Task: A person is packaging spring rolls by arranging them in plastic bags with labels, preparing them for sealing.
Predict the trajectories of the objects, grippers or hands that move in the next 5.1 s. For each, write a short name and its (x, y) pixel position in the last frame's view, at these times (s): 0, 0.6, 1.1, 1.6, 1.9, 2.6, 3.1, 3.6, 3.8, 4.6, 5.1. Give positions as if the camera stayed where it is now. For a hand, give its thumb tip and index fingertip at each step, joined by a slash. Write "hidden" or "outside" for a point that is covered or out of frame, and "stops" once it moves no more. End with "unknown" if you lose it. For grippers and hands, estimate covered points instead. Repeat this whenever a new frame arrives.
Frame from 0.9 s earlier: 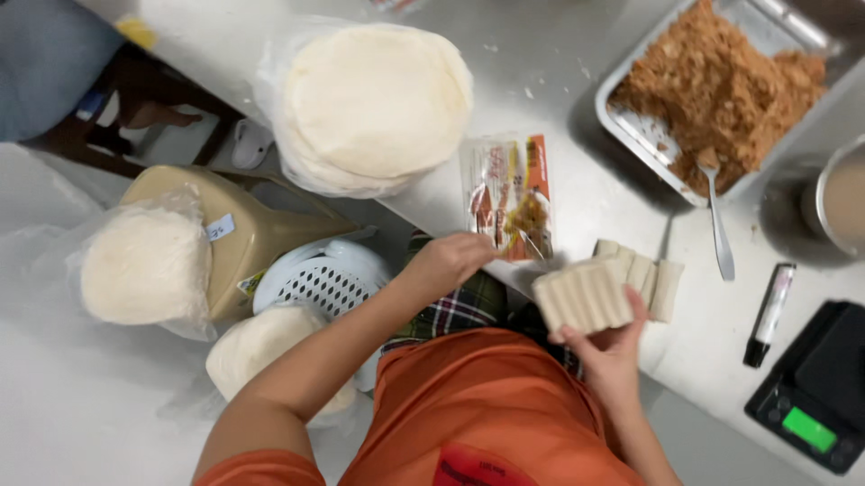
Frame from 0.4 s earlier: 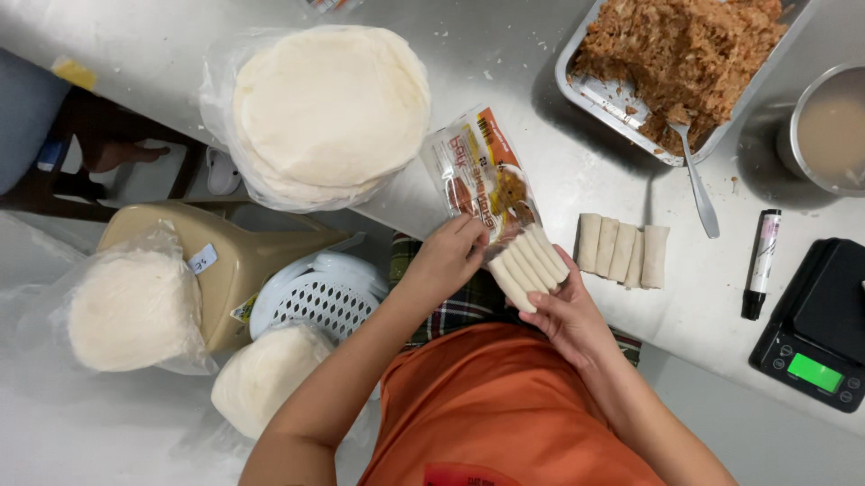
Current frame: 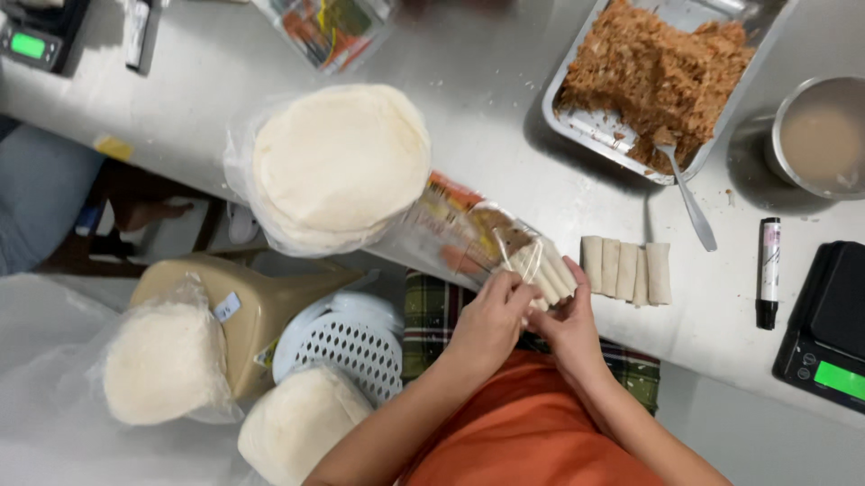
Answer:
printed clear plastic bag: (470, 232) (516, 231) (542, 234) (542, 264) (502, 244) (482, 242) stops
bunch of spring rolls: (541, 274) (551, 259) (559, 258) (525, 250) (485, 233) (464, 225) stops
spring roll: (592, 263) (592, 263) (592, 263) (592, 263) (592, 263) (592, 270) (617, 273) (625, 348) (617, 344) (640, 326) hidden
spring roll: (658, 273) (658, 273) (658, 273) (658, 273) (658, 273) (668, 276) (635, 284) (642, 356) (635, 353) (657, 337) hidden
spring roll: (610, 267) (610, 267) (610, 267) (610, 267) (610, 267) (610, 267) (610, 267) (610, 266) (605, 275) (666, 347) hidden
left hand: (520, 308)/(531, 291) (578, 304)/(592, 292) (588, 317)/(598, 306) (592, 351)/(603, 349) (516, 267)/(521, 228) (587, 276)/(594, 270) (602, 307)/(609, 268) (597, 273)/(614, 269) (591, 281)/(597, 266) (616, 296)/(621, 282) (618, 292)/(652, 292)
right hand: (528, 315)/(570, 264) (570, 309)/(596, 267) (577, 310)/(606, 275) (535, 298)/(561, 248) (505, 292)/(520, 243) (657, 294)/(676, 261) (615, 296)/(604, 263) (616, 337)/(614, 328) (603, 333)/(597, 317) (634, 322)/(639, 313) (651, 341)/(652, 317)

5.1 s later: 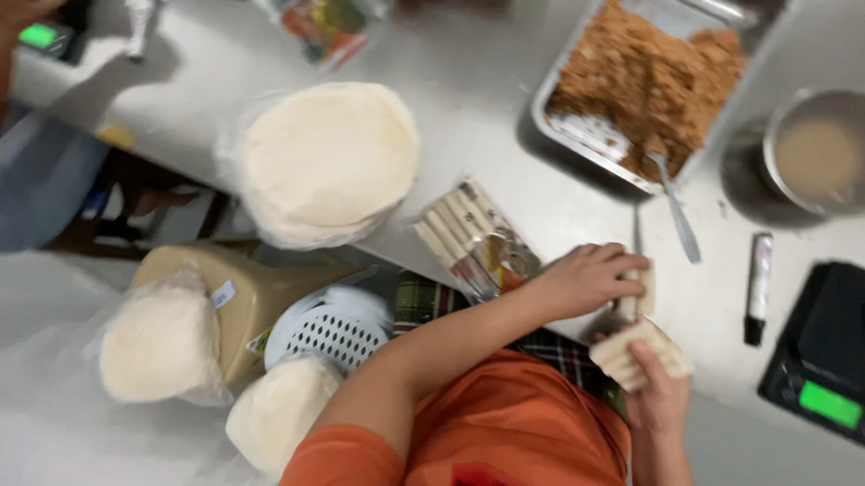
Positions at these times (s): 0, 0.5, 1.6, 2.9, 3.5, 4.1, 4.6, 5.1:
printed clear plastic bag: (476, 243) (476, 243) (476, 243) (484, 246) (481, 237) (510, 261) (504, 238) (487, 233)
bunch of spring rolls: (457, 223) (457, 223) (457, 223) (457, 223) (459, 222) (477, 238) (489, 206) (478, 207)
spring roll: (629, 290) (623, 313) hidden hidden hidden hidden hidden hidden
spring roll: (646, 288) (646, 288) (621, 347) (606, 312) (564, 277) (560, 270) hidden hidden
left hand: (606, 299)/(641, 301) (613, 331)/(637, 304) (645, 364)/(664, 320) (509, 338)/(517, 285) (512, 315)/(529, 293) (478, 253)/(472, 213) (516, 217)/(514, 184) (503, 322)/(491, 269)
right hand: (636, 350)/(640, 326) (644, 335)/(650, 321) (654, 371)/(645, 338) (579, 377)/(624, 311) (546, 342)/(572, 279) (550, 326)/(574, 277) (553, 307)/(574, 277) (519, 298)/(509, 263)

